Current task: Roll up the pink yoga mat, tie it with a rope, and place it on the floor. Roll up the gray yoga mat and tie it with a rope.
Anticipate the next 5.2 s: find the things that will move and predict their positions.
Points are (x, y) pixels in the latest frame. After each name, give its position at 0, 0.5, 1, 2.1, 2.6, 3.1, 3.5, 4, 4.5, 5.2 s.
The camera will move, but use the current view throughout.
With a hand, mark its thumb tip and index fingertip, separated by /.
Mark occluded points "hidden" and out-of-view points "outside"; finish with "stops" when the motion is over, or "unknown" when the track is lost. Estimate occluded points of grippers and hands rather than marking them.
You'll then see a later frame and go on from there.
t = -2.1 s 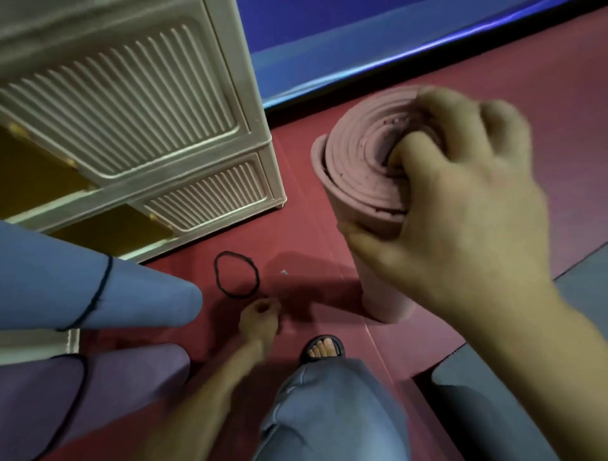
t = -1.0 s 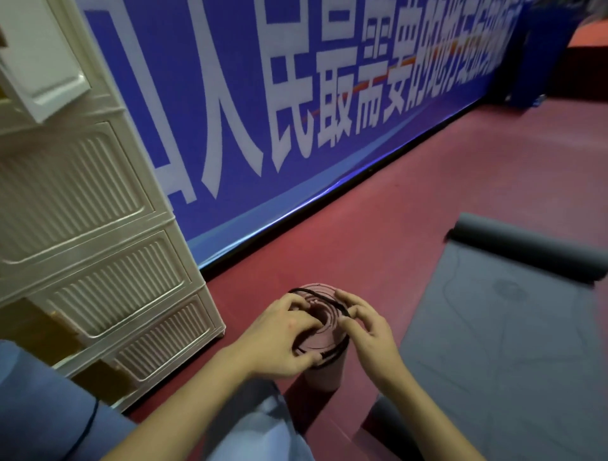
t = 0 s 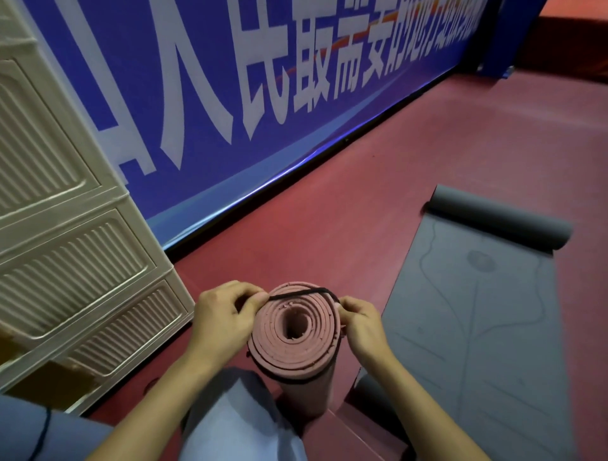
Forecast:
pink yoga mat: (300, 350) (300, 350) (323, 335) (162, 298) (215, 372) stops
black rope loop: (302, 293) (312, 394) (315, 391) (180, 326) (190, 331) stops
gray yoga mat: (475, 323) (475, 323) (475, 323) (475, 323) (475, 323) (475, 323) (475, 323) (483, 325) (479, 328) (502, 319)
left hand: (265, 295)/(266, 297) (276, 341)/(279, 341) (295, 386)/(289, 304) (172, 284)/(134, 272) (171, 317)/(90, 326) (323, 343)/(294, 336) (448, 439)/(414, 428) (435, 417)/(425, 397) (451, 433)/(455, 425) (490, 410)/(489, 398)
right hand: (331, 305)/(332, 320) (352, 357)/(352, 371) (350, 387)/(349, 383) (309, 394)/(317, 378) (310, 383)/(318, 369) (397, 391)/(398, 396) (538, 429)/(542, 447) (504, 372)/(520, 385) (507, 400)/(509, 407) outside

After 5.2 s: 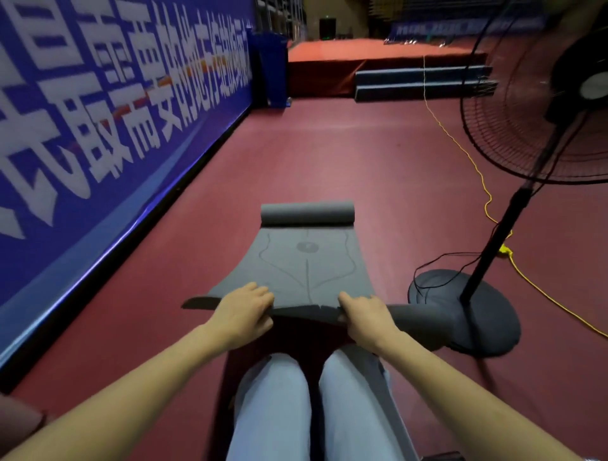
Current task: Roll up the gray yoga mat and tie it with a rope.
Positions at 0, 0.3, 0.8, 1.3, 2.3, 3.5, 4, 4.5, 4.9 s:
gray yoga mat: (308, 271) (317, 310) (316, 315) (315, 327) (308, 340) (309, 335) stops
left hand: (262, 323)/(258, 316) (239, 367)/(231, 361) (246, 390)/(224, 400) (236, 420)/(219, 436) outside/(242, 451) (258, 427)/(248, 433) (265, 434)/(251, 441) (255, 428)/(249, 423) (263, 405)/(253, 404)
right hand: (345, 315)/(345, 308) (352, 362)/(370, 358) (358, 391)/(359, 385) (359, 430)/(357, 425) (361, 444)/(357, 424) (350, 411)/(354, 403) (353, 436)/(365, 416) (355, 395)/(364, 407) (361, 396)/(373, 404)

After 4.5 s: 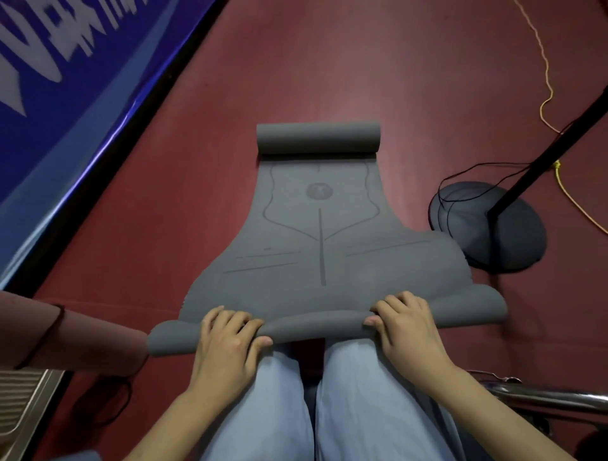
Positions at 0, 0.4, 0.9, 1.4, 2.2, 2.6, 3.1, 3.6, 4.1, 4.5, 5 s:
gray yoga mat: (321, 242) (326, 242) (330, 247) (328, 243) (326, 234) (325, 228) (318, 230) (328, 262) (325, 284) (325, 280) (324, 264)
left hand: (265, 335)/(258, 329) (273, 314)/(262, 314) (282, 308)/(267, 309) (293, 352)/(267, 324) (280, 281)/(252, 290) (284, 267)/(266, 276) (280, 315)/(265, 283) (256, 366)/(264, 339) (260, 362)/(269, 344) (256, 374)/(264, 347) (273, 353)/(279, 320)
right hand: (374, 310)/(381, 321) (381, 313)/(392, 320) (380, 339)/(399, 329) (390, 312)/(395, 311) (357, 288)/(382, 288) (350, 258)/(375, 268) (333, 294)/(357, 261) (373, 371)/(382, 330) (369, 378)/(369, 334) (363, 356)/(357, 319) (346, 343)/(342, 308)

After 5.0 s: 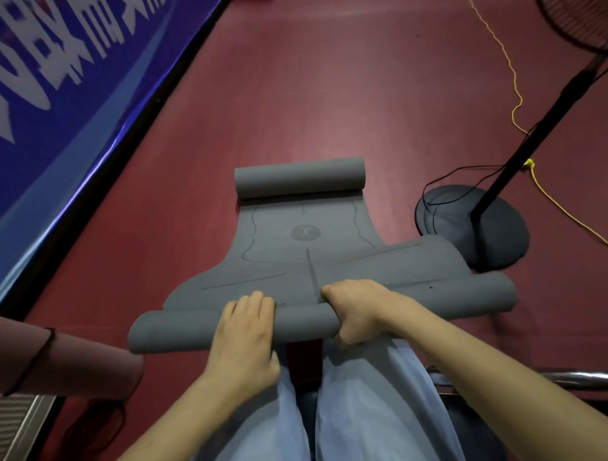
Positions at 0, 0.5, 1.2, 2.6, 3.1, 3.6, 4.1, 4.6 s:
gray yoga mat: (312, 266) (306, 260) (304, 251) (303, 229) (310, 258) (313, 289) (306, 274) (302, 272)
left hand: (266, 356)/(270, 323) (274, 326)/(276, 302) (278, 304)/(278, 287) (286, 286)/(278, 260) (292, 324)/(290, 302) (306, 363)/(293, 325) (306, 348)/(296, 316) (290, 328)/(286, 303)
right hand: (336, 342)/(331, 308) (334, 325)/(320, 297) (331, 312)/(315, 289) (311, 271)/(305, 256) (340, 348)/(325, 309) (328, 355)/(318, 325) (324, 349)/(313, 319) (314, 337)/(307, 306)

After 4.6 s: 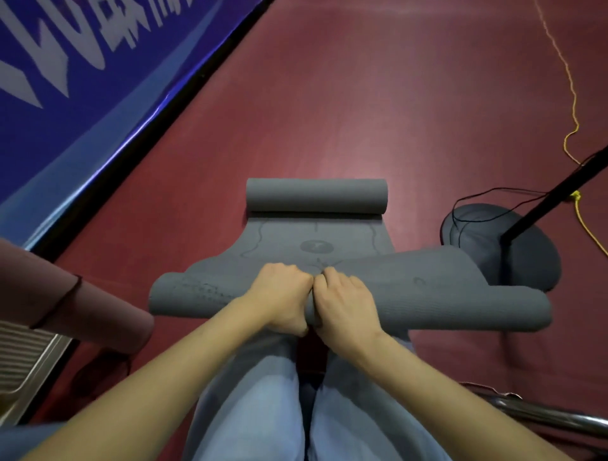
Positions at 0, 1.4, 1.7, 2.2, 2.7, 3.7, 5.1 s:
gray yoga mat: (325, 264) (330, 238) (318, 231) (322, 230) (327, 233) (325, 279) (319, 253)
left hand: (304, 317)/(304, 292) (280, 295)/(273, 250) (284, 293)/(278, 245) (276, 279)/(279, 251) (284, 268)/(282, 242) (269, 346)/(264, 302) (275, 309)/(267, 266)
right hand: (326, 330)/(324, 299) (324, 287)/(325, 263) (326, 285)/(329, 254) (400, 267)/(369, 224) (409, 269)/(381, 249) (410, 357)/(396, 293) (396, 297)/(383, 257)

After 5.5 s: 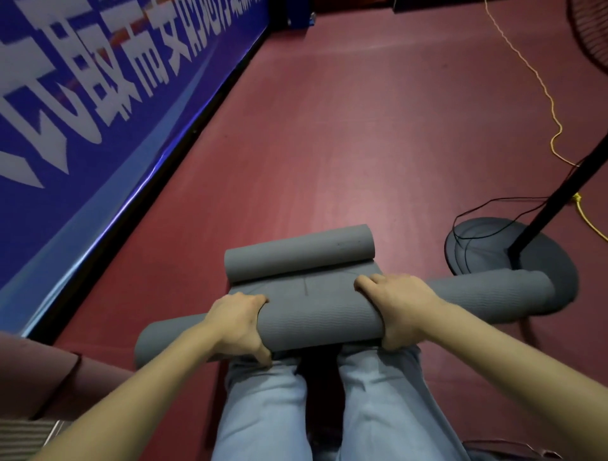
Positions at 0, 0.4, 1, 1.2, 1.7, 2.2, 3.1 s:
gray yoga mat: (313, 299) (312, 289) (314, 277) (313, 276) (322, 315) (314, 340) (308, 314)
left hand: (273, 360)/(269, 312) (272, 342)/(271, 305) (284, 326)/(279, 290) (282, 322)/(281, 284) (279, 380)/(280, 324) (260, 421)/(273, 357) (286, 388)/(279, 310)
right hand: (386, 338)/(367, 294) (373, 327)/(363, 284) (372, 304)/(356, 282) (368, 311)/(352, 272) (396, 361)/(373, 302) (387, 416)/(365, 343) (355, 383)/(352, 320)

